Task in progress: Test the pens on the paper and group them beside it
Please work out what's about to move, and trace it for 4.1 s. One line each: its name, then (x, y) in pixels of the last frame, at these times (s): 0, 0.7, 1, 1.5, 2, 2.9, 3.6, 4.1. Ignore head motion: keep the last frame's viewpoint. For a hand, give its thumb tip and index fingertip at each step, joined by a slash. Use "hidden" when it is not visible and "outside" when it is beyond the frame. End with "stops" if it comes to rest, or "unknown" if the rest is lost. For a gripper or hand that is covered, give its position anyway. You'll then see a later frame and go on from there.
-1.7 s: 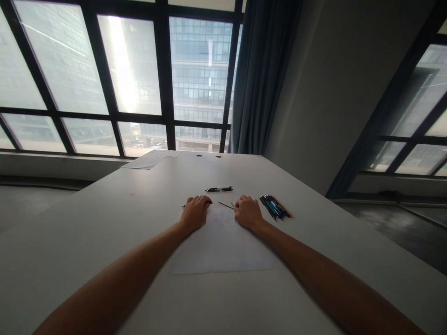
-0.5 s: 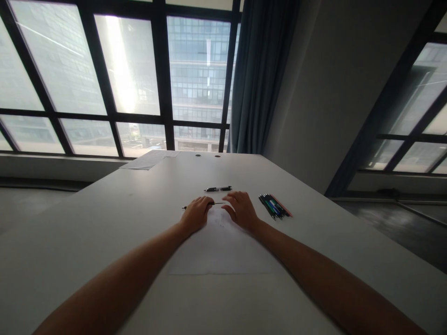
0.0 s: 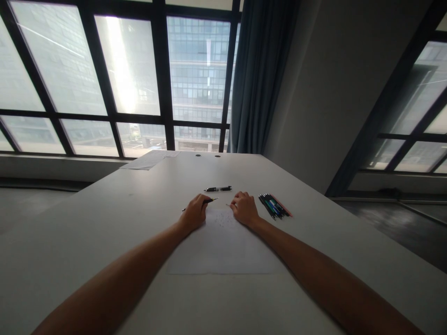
right hand: (231, 204)/(232, 206) (227, 202)/(225, 205) (229, 203)/(227, 205) (229, 203)/(227, 205) (221, 205)/(221, 207) (226, 202)/(222, 201) (224, 205)/(219, 204) (223, 204)/(218, 205)

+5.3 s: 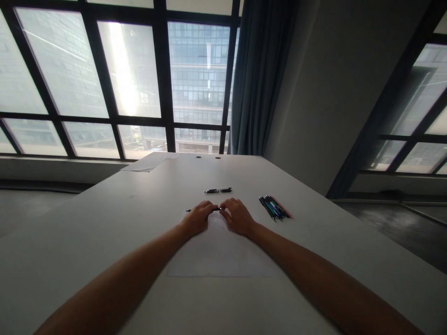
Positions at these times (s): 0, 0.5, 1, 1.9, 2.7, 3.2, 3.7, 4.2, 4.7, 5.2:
yellow and black pen: (204, 209) (204, 209) (204, 209) (228, 203) (235, 207) (238, 205) (241, 198) (236, 206) (227, 212) (224, 210)
left hand: (211, 212)/(222, 207) (211, 212)/(222, 208) (211, 212)/(221, 208) (215, 209)/(211, 205) (210, 213)/(210, 214) (210, 213)/(210, 214) (210, 212)/(211, 214) (210, 213)/(210, 214) (219, 215)/(220, 203) (224, 227)/(227, 217)
right hand: (220, 210)/(219, 209) (221, 210)/(221, 211) (220, 209)/(221, 211) (225, 207)/(217, 202) (217, 218)/(227, 216) (228, 200)/(232, 207) (225, 198)/(227, 200) (227, 224)/(229, 222) (226, 205)/(224, 196) (227, 206)/(222, 192)

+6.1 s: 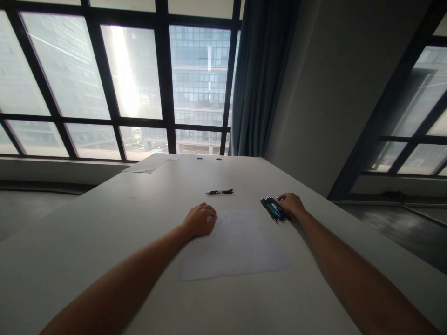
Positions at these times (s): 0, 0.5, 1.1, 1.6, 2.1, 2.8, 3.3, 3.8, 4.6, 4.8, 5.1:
black pen: (219, 193) (219, 193) (219, 193) (217, 203) (210, 199) (221, 203) (216, 202) (210, 210) stops
left hand: (214, 219)/(217, 220) (213, 219)/(217, 220) (212, 219)/(216, 220) (216, 207)/(217, 205) (210, 202)/(212, 198) (214, 209)/(215, 205) (215, 208)/(218, 200) (216, 212)/(217, 210) stops
right hand: (276, 201)/(279, 199) (251, 195)/(248, 193) (227, 196)/(228, 196) (222, 210)/(224, 209) (232, 196)/(229, 199) (234, 196)/(235, 204) (229, 199)/(232, 206) (223, 204)/(226, 217) (223, 208)/(223, 208) stops

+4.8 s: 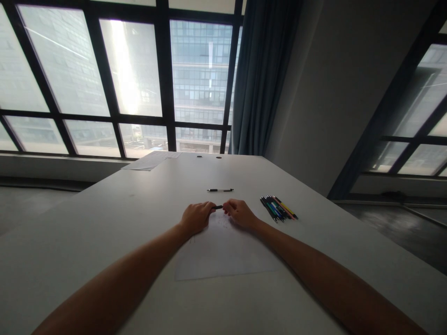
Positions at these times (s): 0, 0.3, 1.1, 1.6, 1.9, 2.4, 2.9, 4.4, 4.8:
right hand: (223, 204)/(224, 210) (223, 204)/(224, 206) (241, 201)/(238, 201) (222, 207)/(220, 206) (223, 205)/(220, 205) (245, 202)/(241, 203) (243, 202)/(240, 202) (224, 208)/(222, 208) (239, 204)/(239, 204)

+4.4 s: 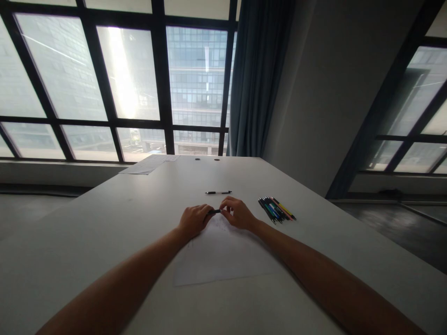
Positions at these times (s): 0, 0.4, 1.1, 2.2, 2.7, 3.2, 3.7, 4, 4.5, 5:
black pen: (205, 212) (204, 212) (203, 211) (196, 209) (199, 213) (198, 212) (194, 207) (195, 207) (199, 206) (202, 207)
left hand: (214, 212)/(213, 211) (213, 213)/(212, 211) (215, 211)/(211, 211) (210, 207)/(208, 207) (207, 204)/(210, 202) (208, 211)/(209, 212) (202, 204)/(204, 203) (202, 205)/(204, 204) (202, 207)/(209, 203) (206, 208)/(212, 205)
right hand: (223, 209)/(221, 210) (238, 205)/(238, 205) (220, 208)/(219, 210) (237, 205)/(237, 206) (241, 196)/(239, 200) (233, 206)/(233, 207) (235, 200)/(232, 202) (235, 201)/(232, 203) (236, 202)/(236, 201) (236, 204)/(237, 207)

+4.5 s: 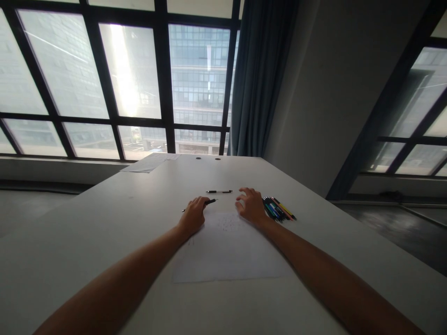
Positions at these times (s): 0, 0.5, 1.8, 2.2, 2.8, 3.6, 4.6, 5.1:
black pen: (199, 206) (202, 206) (206, 208) (204, 208) (207, 208) (208, 209) (210, 209) (212, 201)
left hand: (203, 206)/(210, 202) (206, 208)/(212, 204) (209, 210)/(216, 207) (208, 210)/(214, 206) (209, 211)/(216, 206) (211, 212)/(218, 207) (211, 212)/(220, 208) (209, 206)/(210, 205)
right hand: (237, 201)/(236, 201) (237, 204)/(237, 207) (239, 202)/(237, 202) (231, 202)/(227, 202) (224, 206)/(221, 206) (224, 208)/(223, 209) (223, 206)/(228, 218) (226, 203)/(224, 199)

